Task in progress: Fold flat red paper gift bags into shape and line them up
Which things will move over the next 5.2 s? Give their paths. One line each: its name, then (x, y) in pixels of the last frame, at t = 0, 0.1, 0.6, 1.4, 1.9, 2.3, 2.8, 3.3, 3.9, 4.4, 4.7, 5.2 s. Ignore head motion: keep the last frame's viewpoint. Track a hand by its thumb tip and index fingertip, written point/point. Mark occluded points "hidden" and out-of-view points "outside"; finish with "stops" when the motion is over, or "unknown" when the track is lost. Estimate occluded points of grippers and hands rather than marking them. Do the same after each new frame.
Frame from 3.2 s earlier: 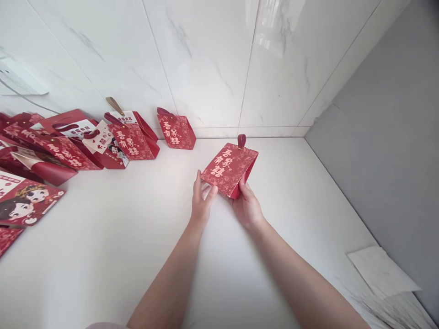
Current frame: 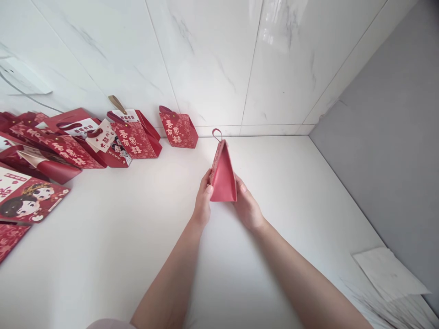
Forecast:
red floral gift bag: (223, 175) (214, 170) (221, 169) (215, 168) (216, 168) (219, 168) (221, 168) (222, 170) (223, 170) (230, 180) (238, 190) (236, 182)
left hand: (208, 183)/(214, 169) (197, 180)/(213, 168) (192, 177)/(204, 170) (193, 177)/(204, 174) (197, 176)/(206, 173) (201, 175)/(209, 173) (207, 178)/(211, 172) (212, 181)/(211, 171) (215, 182)/(211, 175) (229, 192)/(215, 180) (233, 206)/(222, 187) (216, 191)/(208, 173)
right hand: (240, 182)/(231, 169) (243, 179)/(235, 167) (244, 177)/(236, 167) (244, 184)/(226, 184) (246, 180)/(230, 180) (244, 179)/(234, 170) (243, 180)/(237, 170) (241, 179)/(233, 171) (243, 179)/(235, 171) (242, 180)/(236, 174) (253, 175)/(239, 172) (254, 174)/(240, 171)

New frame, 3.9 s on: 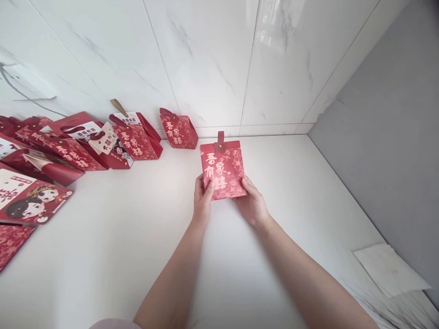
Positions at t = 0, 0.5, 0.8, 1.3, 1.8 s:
red floral gift bag: (223, 170) (229, 179) (238, 189) (236, 181) (209, 173)
left hand: (215, 182)/(211, 174) (229, 191)/(215, 179) (233, 204)/(222, 186) (216, 190)/(208, 172) (227, 187)/(189, 169)
right hand: (243, 178)/(234, 171) (241, 179)/(235, 173) (252, 174)/(239, 172) (253, 173)/(239, 170) (229, 187)/(230, 176)

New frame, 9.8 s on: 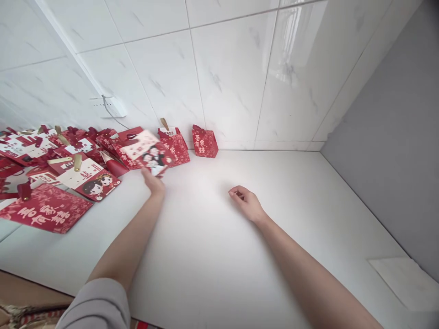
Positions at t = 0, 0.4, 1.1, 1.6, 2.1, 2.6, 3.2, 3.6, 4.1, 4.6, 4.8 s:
red and pink gift bag with cartoon bride and groom: (149, 154) (232, 174) (234, 178) (235, 180) (235, 182) (244, 183) (234, 179) stops
left hand: (139, 170)/(147, 166) (219, 180)/(223, 180) (222, 181)/(223, 180) (223, 184)/(229, 182) (225, 194)/(230, 189) (227, 193)/(226, 196) (219, 186)/(220, 191) (212, 184)/(218, 178) (212, 184)/(217, 181) stops
right hand: (231, 194)/(230, 199) (245, 182)/(244, 176) (257, 185)/(257, 176) (247, 189)/(241, 190) (247, 189)/(241, 192) (249, 193)/(260, 173) (248, 187)/(245, 186) (244, 190)/(249, 202) stops

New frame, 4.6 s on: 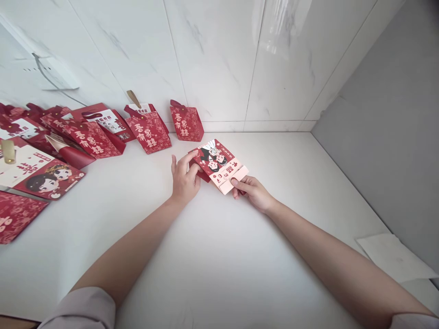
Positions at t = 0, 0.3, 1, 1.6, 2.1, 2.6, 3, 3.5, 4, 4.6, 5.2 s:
left hand: (195, 173)/(200, 172) (196, 174)/(201, 173) (204, 175)/(204, 174) (204, 173)/(206, 173) (205, 172)/(214, 170) (206, 171)/(213, 171) (206, 171)/(213, 168) (206, 171)/(213, 169) (206, 171)/(213, 169) (205, 169)/(211, 171) (217, 190)/(211, 162)
right hand: (231, 181)/(235, 194) (233, 178)/(236, 193) (264, 160)/(239, 176) (236, 175)/(233, 175) (235, 176)/(238, 180) (234, 177)/(236, 182) (233, 177)/(231, 183) (234, 176)/(229, 182) (233, 177)/(229, 183) (233, 178)/(231, 182) (238, 174)/(236, 176)

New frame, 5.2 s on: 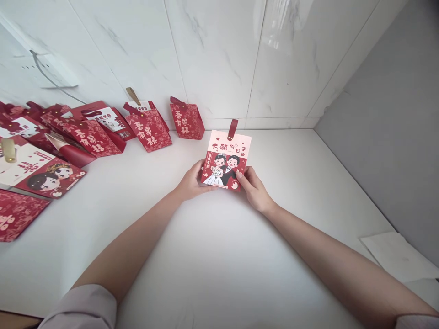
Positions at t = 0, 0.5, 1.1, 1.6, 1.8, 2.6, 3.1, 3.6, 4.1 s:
red and pink gift bag with cartoon bride and groom: (226, 161) (223, 165) (222, 168) (222, 169) (222, 169) (222, 168) (225, 161) (220, 171) (217, 171)
left hand: (218, 188)/(212, 161) (215, 184)/(212, 173) (213, 181)/(211, 170) (214, 180)/(212, 169) (213, 180)/(212, 168) (214, 181)/(212, 169) (202, 168)/(206, 182) (220, 188)/(210, 153) (213, 181)/(214, 158)
right hand: (238, 172)/(236, 175) (229, 183)/(232, 160) (228, 185)/(232, 163) (227, 185)/(232, 162) (227, 184)/(232, 162) (227, 184)/(233, 163) (231, 186)/(236, 159) (232, 191)/(216, 178) (233, 195)/(215, 188)

